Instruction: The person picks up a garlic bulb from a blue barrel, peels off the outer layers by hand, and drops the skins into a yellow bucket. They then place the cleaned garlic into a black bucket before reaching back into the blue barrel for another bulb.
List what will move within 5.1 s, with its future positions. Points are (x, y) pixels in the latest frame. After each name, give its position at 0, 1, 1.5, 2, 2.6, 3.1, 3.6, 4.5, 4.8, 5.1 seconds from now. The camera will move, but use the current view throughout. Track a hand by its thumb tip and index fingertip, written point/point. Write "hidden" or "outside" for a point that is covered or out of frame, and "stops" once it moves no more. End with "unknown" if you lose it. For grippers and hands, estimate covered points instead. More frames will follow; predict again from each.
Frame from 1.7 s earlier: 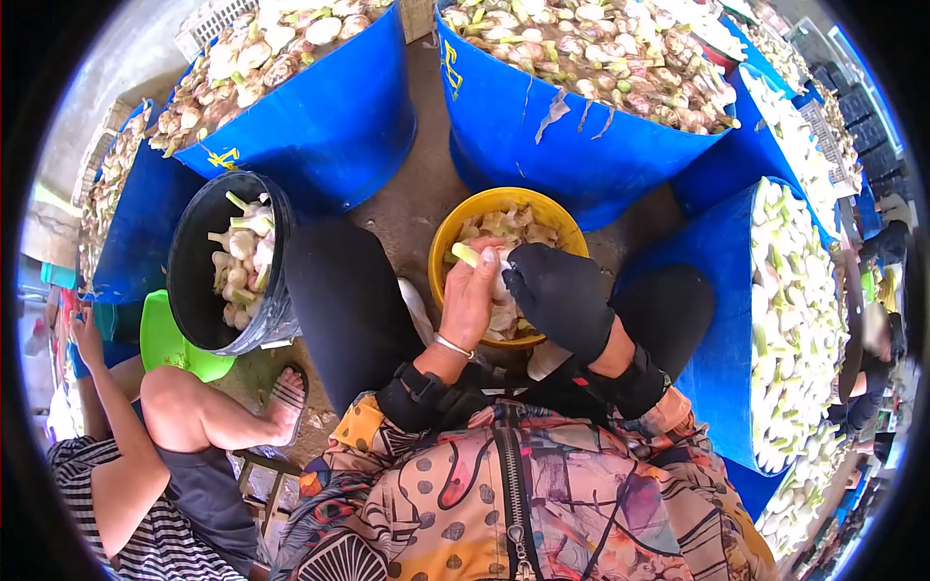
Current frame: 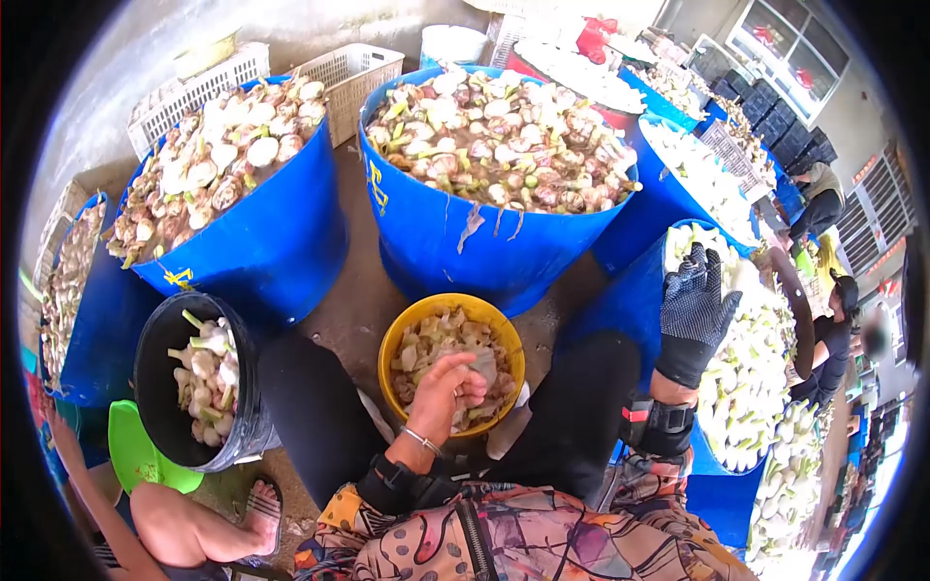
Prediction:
garlic bulb with long green stem: hidden (494, 255) (429, 359) (435, 363) (451, 373) (452, 376) (454, 367) (439, 378) (443, 384) (455, 390)
left hand: (463, 370)/(472, 359) (462, 368)/(439, 331) (449, 373)/(438, 349) (455, 374)/(434, 348) (429, 363)/(464, 368) (422, 368)/(471, 397) (431, 362)/(457, 366) (453, 392)/(431, 356) (457, 401)/(444, 366) (460, 408)/(451, 374)
right hand: (696, 272)/(695, 242) (524, 220)/(522, 219) (471, 354)/(458, 340) (463, 362)/(451, 357) (466, 363)/(452, 350) (466, 361)/(458, 350) (468, 342)/(464, 335) (484, 364)/(474, 335) (473, 380)/(461, 371) (479, 381)/(475, 373)

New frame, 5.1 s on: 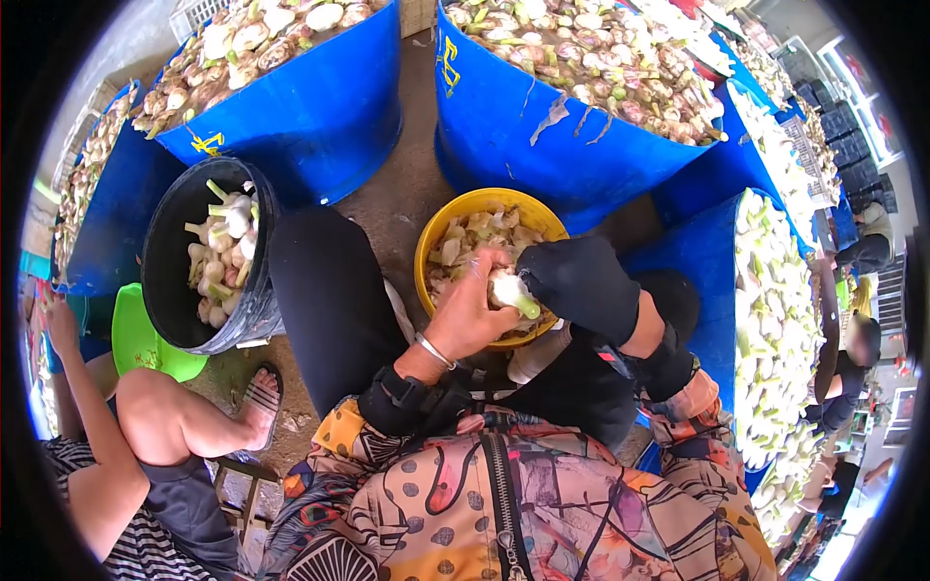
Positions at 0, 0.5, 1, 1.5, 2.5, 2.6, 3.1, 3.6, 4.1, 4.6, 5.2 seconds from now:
garlic bulb with long green stem: (507, 288) (496, 256) (499, 258) (502, 265) (540, 308) (537, 306) (527, 266) (830, 282) hidden hidden hidden
left hand: (507, 311)/(504, 270) (505, 278)/(496, 239) (497, 282)/(502, 232) (510, 291)/(504, 235) (546, 339)/(536, 264) (539, 337)/(530, 262) (516, 274)/(514, 253) (527, 290)/(535, 262) (516, 274)/(521, 260) (523, 271)/(530, 257) (506, 253)/(492, 218)
right hand: (538, 282)/(536, 272) (532, 261)/(530, 253) (544, 258)/(545, 251) (521, 272)/(534, 258) (533, 220)/(536, 209) (533, 225)/(530, 211) (554, 252)/(548, 246) (840, 293)/(844, 283) (676, 76)/(674, 66) (646, 56)/(647, 56) (519, 199)/(504, 189)

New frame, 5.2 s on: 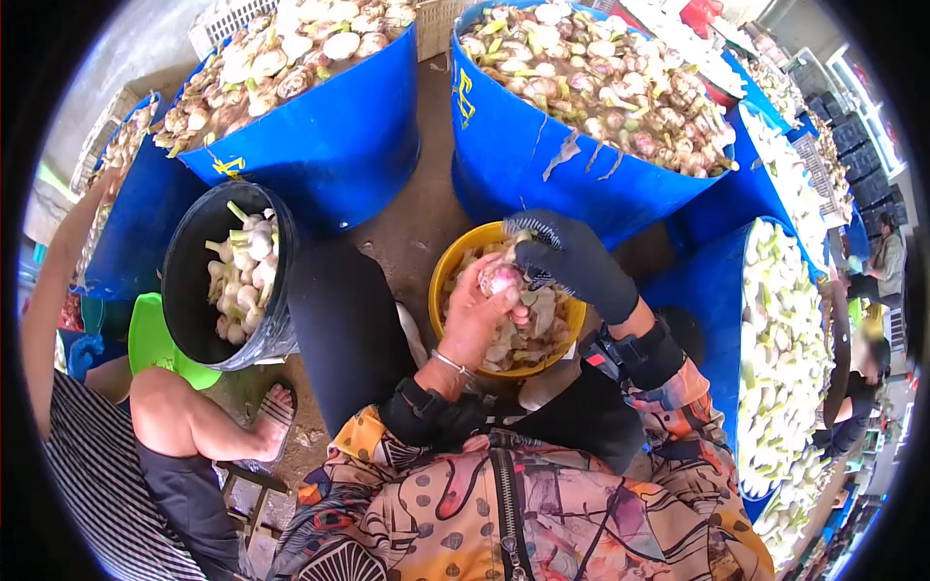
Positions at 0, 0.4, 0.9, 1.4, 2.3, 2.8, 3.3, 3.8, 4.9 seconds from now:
pink-tinged garlic bulb: (501, 280) (499, 277) (500, 280) (500, 283) (514, 297) (512, 296) (517, 303) (515, 308) (510, 294)
left hand: (515, 292)/(503, 256) (514, 288)/(499, 255) (515, 295)/(496, 260) (515, 299)/(492, 260) (517, 304)/(520, 281) (522, 303)/(520, 288) (491, 287)/(535, 308) (488, 284)/(535, 315) (510, 295)/(517, 270)
right hand: (527, 242)/(513, 231) (527, 279)/(512, 265) (528, 280)/(513, 269) (529, 284)/(518, 284) (529, 283)/(517, 274) (530, 274)/(518, 257) (532, 278)/(520, 266) (531, 297)/(511, 280) (533, 271)/(523, 250)

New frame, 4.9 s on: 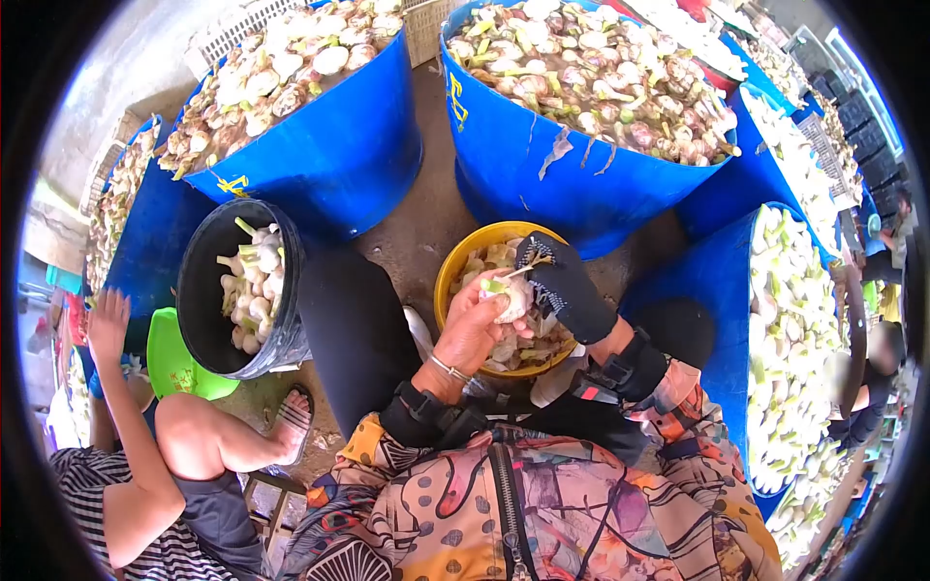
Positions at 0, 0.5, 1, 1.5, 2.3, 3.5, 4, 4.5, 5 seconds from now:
pink-tinged garlic bulb: (507, 296) (479, 298) (499, 323) (516, 328) (502, 285) (510, 295) (515, 297) (523, 312) (518, 306)
left hand: (506, 298)/(514, 272) (489, 310)/(486, 268) (508, 340)/(521, 304) (520, 351)/(531, 318) (499, 303)/(485, 292) (490, 309)/(485, 316) (502, 318)/(496, 318) (511, 327)/(515, 330) (505, 319)/(500, 323)
right hand: (529, 273)/(519, 252) (532, 303)/(518, 276) (512, 309)/(504, 299) (530, 257)/(518, 242) (519, 314)/(504, 293) (542, 307)/(534, 292) (542, 295)/(536, 287) (547, 300)/(540, 302) (520, 316)/(522, 307)

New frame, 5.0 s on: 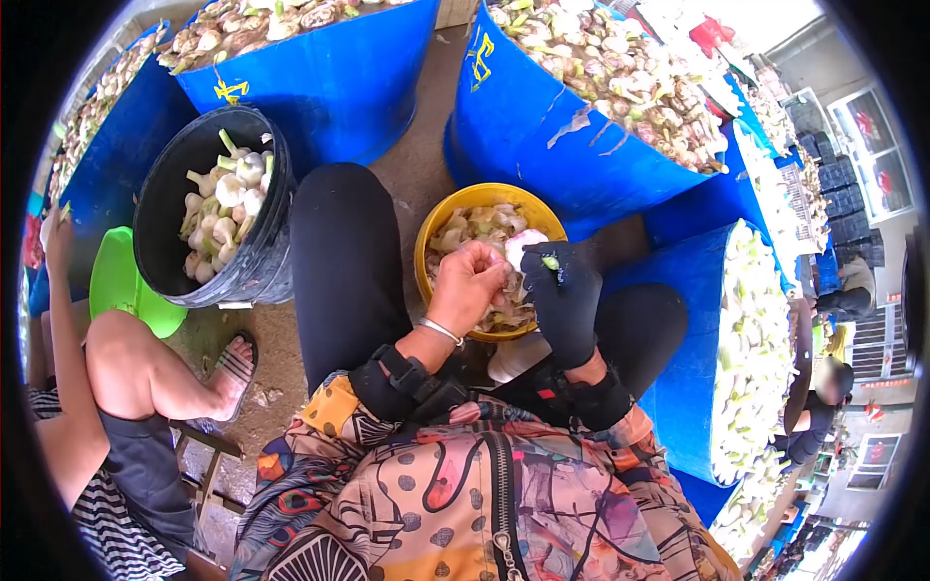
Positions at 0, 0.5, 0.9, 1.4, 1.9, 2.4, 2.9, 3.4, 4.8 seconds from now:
pink-tinged garlic bulb: (526, 251) (521, 257) (569, 249) (641, 270) (651, 255) hidden hidden hidden hidden
left hand: (506, 266)/(501, 269) (498, 263)/(496, 269) (491, 267)/(490, 263) (520, 279)/(527, 273) (512, 273)/(518, 272) (528, 286)/(535, 287) (522, 270)/(527, 272) (530, 236)/(535, 234) (544, 212)/(550, 212)
right hand: (531, 258)/(534, 251) (540, 254)/(535, 255) (623, 242)/(605, 242) (698, 273)/(678, 270) (703, 274)/(686, 264) (829, 413)/(827, 397) (655, 222)/(653, 203) (660, 97)/(655, 89) (630, 112)/(622, 91)

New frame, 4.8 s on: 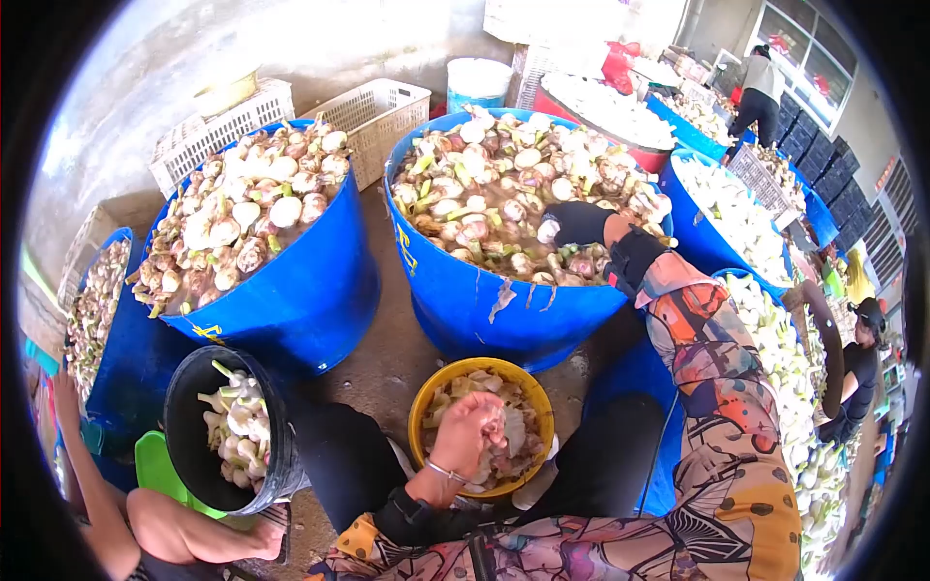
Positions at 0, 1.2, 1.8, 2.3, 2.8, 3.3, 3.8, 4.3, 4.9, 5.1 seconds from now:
small garlic bulb with green stem: hidden (469, 371) (476, 380) (476, 383) (483, 392) (480, 403) (488, 395) (506, 403) (481, 420) (481, 405)
left hand: (492, 407)/(498, 404) (483, 383)/(464, 354) (470, 384)/(481, 367) (482, 385)/(472, 368) (454, 378)/(497, 387) (455, 384)/(497, 407) (494, 400)/(491, 383) (506, 415)/(515, 383) (488, 431)/(473, 391) (478, 419)/(459, 386)
right hand: (556, 244)/(544, 221) (491, 376)/(477, 354) (510, 374)/(491, 363) (499, 381)/(486, 368) (503, 380)/(489, 357) (496, 389)/(487, 385) (503, 375)/(497, 380) (542, 335)/(532, 333) (492, 408)/(477, 387) (491, 406)/(479, 381)

